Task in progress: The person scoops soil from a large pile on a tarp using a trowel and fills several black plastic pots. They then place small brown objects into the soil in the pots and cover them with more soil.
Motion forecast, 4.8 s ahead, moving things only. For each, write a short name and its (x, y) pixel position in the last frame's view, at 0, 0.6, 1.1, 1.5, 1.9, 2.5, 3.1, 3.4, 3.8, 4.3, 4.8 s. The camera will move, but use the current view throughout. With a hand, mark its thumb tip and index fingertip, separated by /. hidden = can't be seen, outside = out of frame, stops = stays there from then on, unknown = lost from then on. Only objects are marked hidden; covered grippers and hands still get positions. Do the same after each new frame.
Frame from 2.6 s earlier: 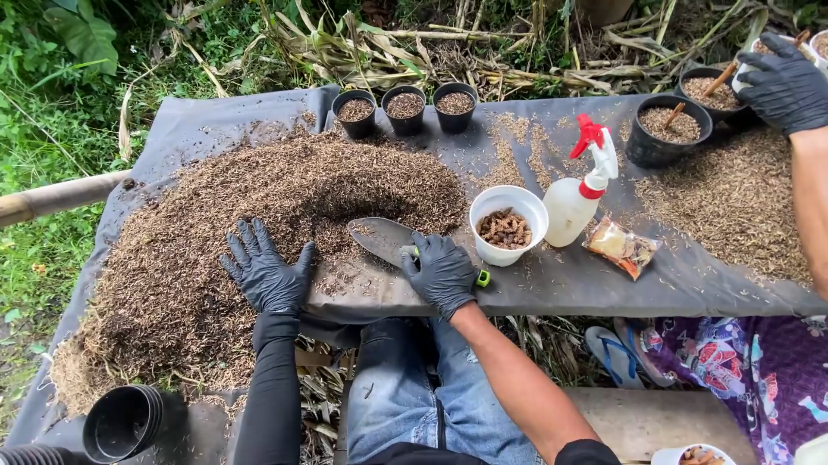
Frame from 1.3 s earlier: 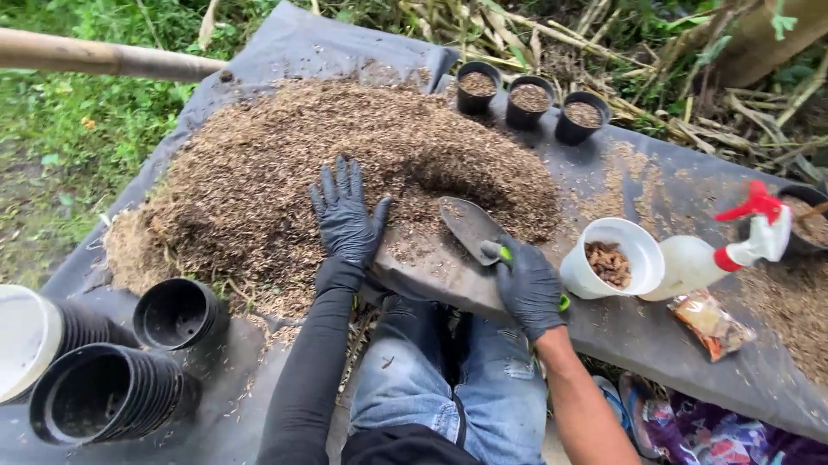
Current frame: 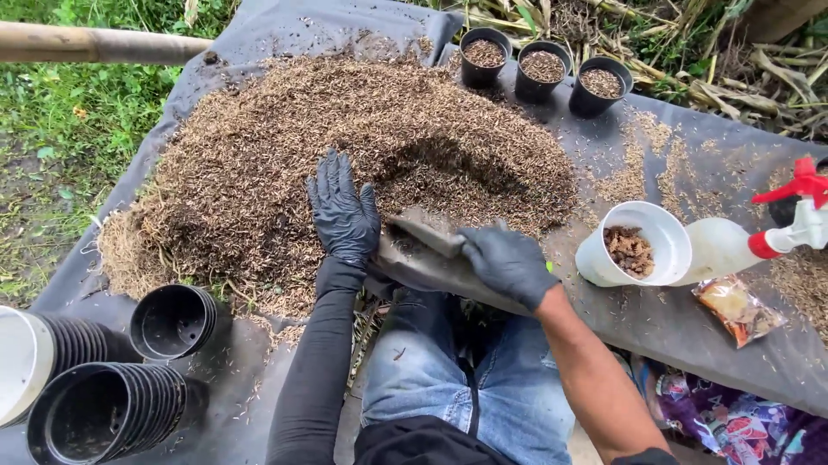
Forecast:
metal trowel with green and grey handle: (448, 244) (505, 194) (495, 219) (499, 220) (503, 219) (505, 225) (497, 221) (496, 223) (495, 222) (498, 223) (504, 224)
small black plastic pot: (171, 322) (171, 322) (171, 322) (171, 322) (171, 322) (171, 322) (171, 322) (177, 320) (184, 317) (176, 311) (385, 234)
left hand: (370, 183)/(344, 153) (368, 184)/(344, 154) (380, 196)/(373, 158) (403, 222)/(403, 215) (394, 217)/(397, 213) (415, 130)/(402, 50) (276, 274)/(268, 254) (234, 322)/(154, 274) (209, 345)/(145, 273) (208, 342)/(155, 292) (397, 276)/(365, 173)
right hand: (462, 247)/(454, 235) (515, 208)/(519, 180) (510, 236)/(510, 207) (513, 240)/(513, 208) (510, 231)/(521, 215) (516, 245)/(516, 216) (502, 244)/(508, 212) (501, 245)/(506, 211) (499, 245)/(506, 212) (503, 245)/(504, 212) (511, 243)/(520, 205)

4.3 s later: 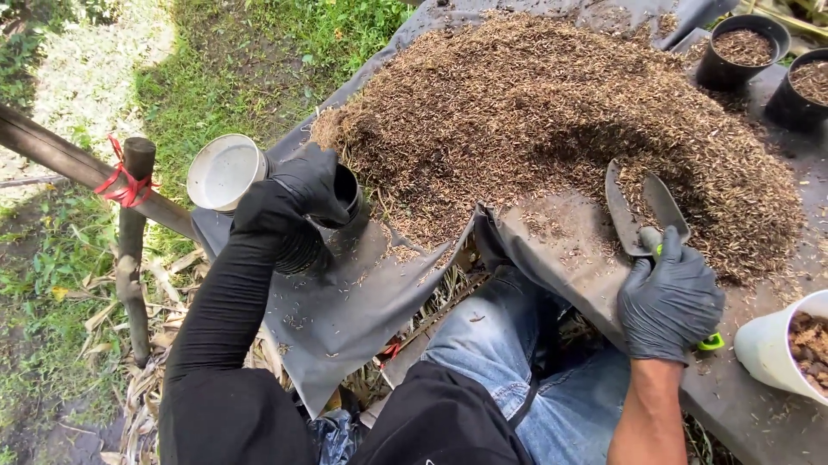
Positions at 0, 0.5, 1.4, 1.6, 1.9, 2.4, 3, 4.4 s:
metal trowel with green and grey handle: (653, 240) (661, 244) (657, 311) (635, 290) (645, 236) (656, 252) (663, 270) (659, 222)
small black plastic pot: (340, 189) (521, 191) (539, 189) (526, 182) (529, 188) (558, 209) stops
left hand: (350, 219)/(334, 169) (512, 233)/(526, 123) (551, 224)/(517, 136) (544, 213)/(497, 134) (546, 220)/(504, 143) (553, 236)/(550, 166) (570, 246)/(562, 170) (572, 243)/(550, 172)
right hand: (647, 266)/(668, 231) (659, 268)/(693, 230) (670, 326)/(673, 305) (634, 301)/(633, 285) (654, 245)/(658, 231) (677, 266)/(688, 238) (679, 296)/(695, 257) (690, 227)/(679, 231)

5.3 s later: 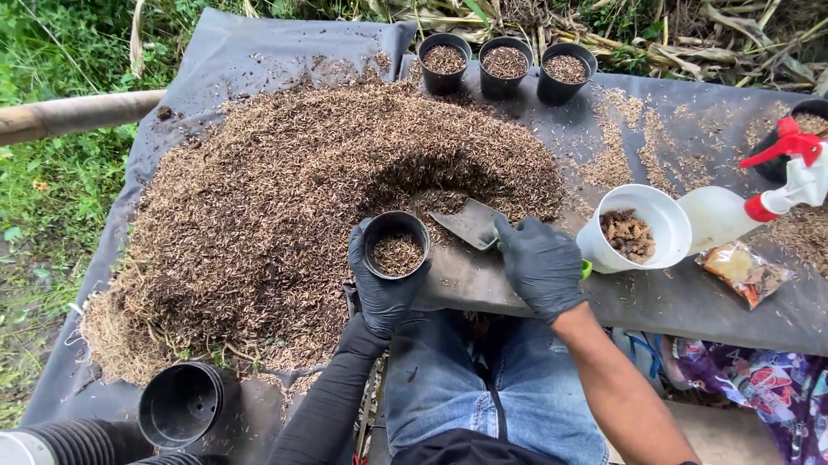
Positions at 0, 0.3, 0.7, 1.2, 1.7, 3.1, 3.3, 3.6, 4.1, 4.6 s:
metal trowel with green and grey handle: (490, 236) (507, 237) (487, 234) (459, 240) (547, 240) (491, 219) (526, 233) (476, 229) (488, 235) (478, 227)
small black plastic pot: (396, 245) (400, 243) (403, 244) (406, 248) (391, 241) (399, 241) (381, 236) (381, 237) (389, 238) (396, 241)
left hand: (432, 248)/(358, 212) (429, 258)/(367, 224) (429, 251)/(375, 226) (434, 273)/(387, 234) (422, 255)/(369, 222) (426, 260)/(367, 222) (414, 251)/(355, 220) (415, 247)/(347, 223) (420, 249)/(360, 226) (425, 253)/(369, 230)
right hand: (511, 242)/(498, 219) (532, 254)/(525, 226) (522, 246)/(490, 223) (469, 232)/(472, 233) (565, 240)/(559, 232) (535, 215)/(497, 201) (540, 230)/(547, 216) (496, 238)/(481, 223) (512, 246)/(500, 215) (512, 234)/(476, 216)

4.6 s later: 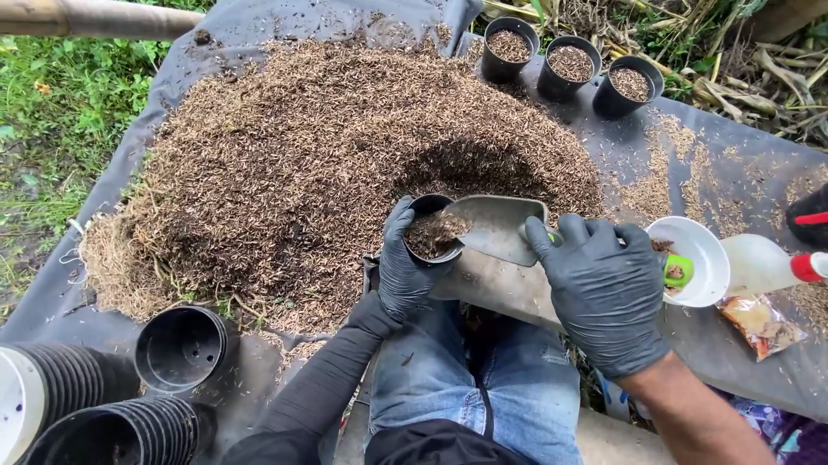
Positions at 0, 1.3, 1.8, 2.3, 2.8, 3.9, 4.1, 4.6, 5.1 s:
metal trowel with green and grey handle: (533, 234) (533, 231) (548, 257) (521, 234) (530, 239) (526, 253) stops
small black plastic pot: (433, 230) (427, 226) (428, 226) (433, 227) (432, 228) (445, 235) stops
left hand: (460, 248)/(410, 214) (456, 242)/(406, 214) (456, 246)/(406, 222) (458, 248)/(408, 214) (459, 246)/(429, 198) (466, 257)/(419, 206) (476, 256)/(422, 196) (467, 261)/(421, 202) (465, 263)/(417, 205)
right hand: (564, 248)/(530, 222) (559, 245)/(536, 221) (557, 272)/(555, 242) (530, 252)/(529, 220) (540, 247)/(538, 226) (596, 297)/(607, 277) (711, 270)/(710, 261) (668, 264)/(668, 250) (667, 263)/(670, 252)

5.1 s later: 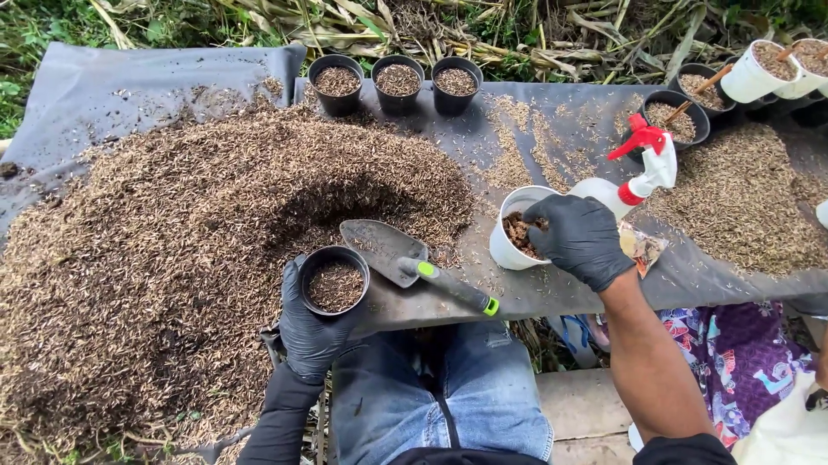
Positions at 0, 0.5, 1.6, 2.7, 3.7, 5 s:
small brown root piece: (537, 223) (545, 221) (517, 234) hidden hidden hidden
left hand: (359, 299)/(286, 265) (359, 297)/(288, 263) (364, 297)/(306, 254) (354, 291)/(291, 261) stops
right hand: (530, 230)/(530, 219) (545, 222)/(538, 217) (504, 243)/(491, 225) (340, 272)/(328, 275) (334, 283)/(327, 285) (333, 283)/(329, 284)

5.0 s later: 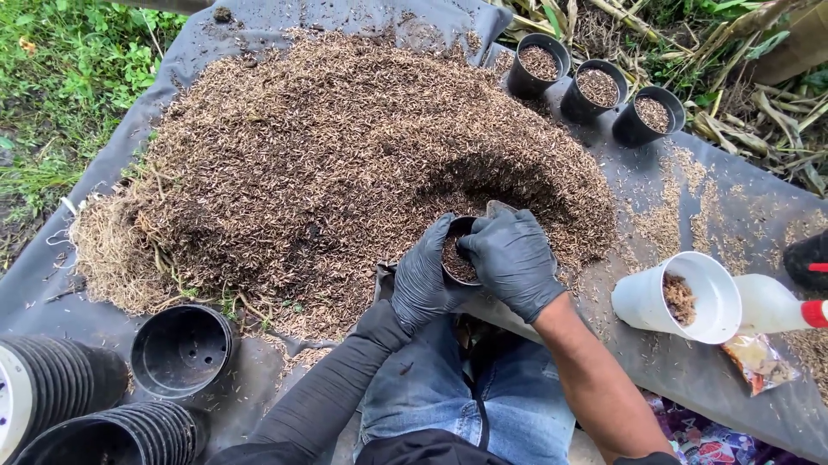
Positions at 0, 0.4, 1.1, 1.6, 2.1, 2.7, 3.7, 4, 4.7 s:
metal trowel with green and grey handle: (502, 211) (502, 211) (502, 211) (502, 211) (502, 211) (563, 281) (704, 346) (655, 308) (594, 279)
left hand: (489, 282)/(449, 219) (489, 279)/(450, 217) (489, 270)/(451, 216) (491, 276)/(451, 216) (492, 276)/(451, 218) (488, 278)/(443, 215) (481, 283)/(437, 221) (481, 284)/(440, 224) (484, 276)/(432, 216)
right hand: (471, 255)/(466, 254) (468, 254)/(465, 253) (473, 254)/(465, 251) (480, 245)/(475, 251) (492, 245)/(486, 250) (563, 326)/(579, 281) (621, 381)/(634, 380) (590, 342)/(605, 335) (610, 310)/(611, 311)

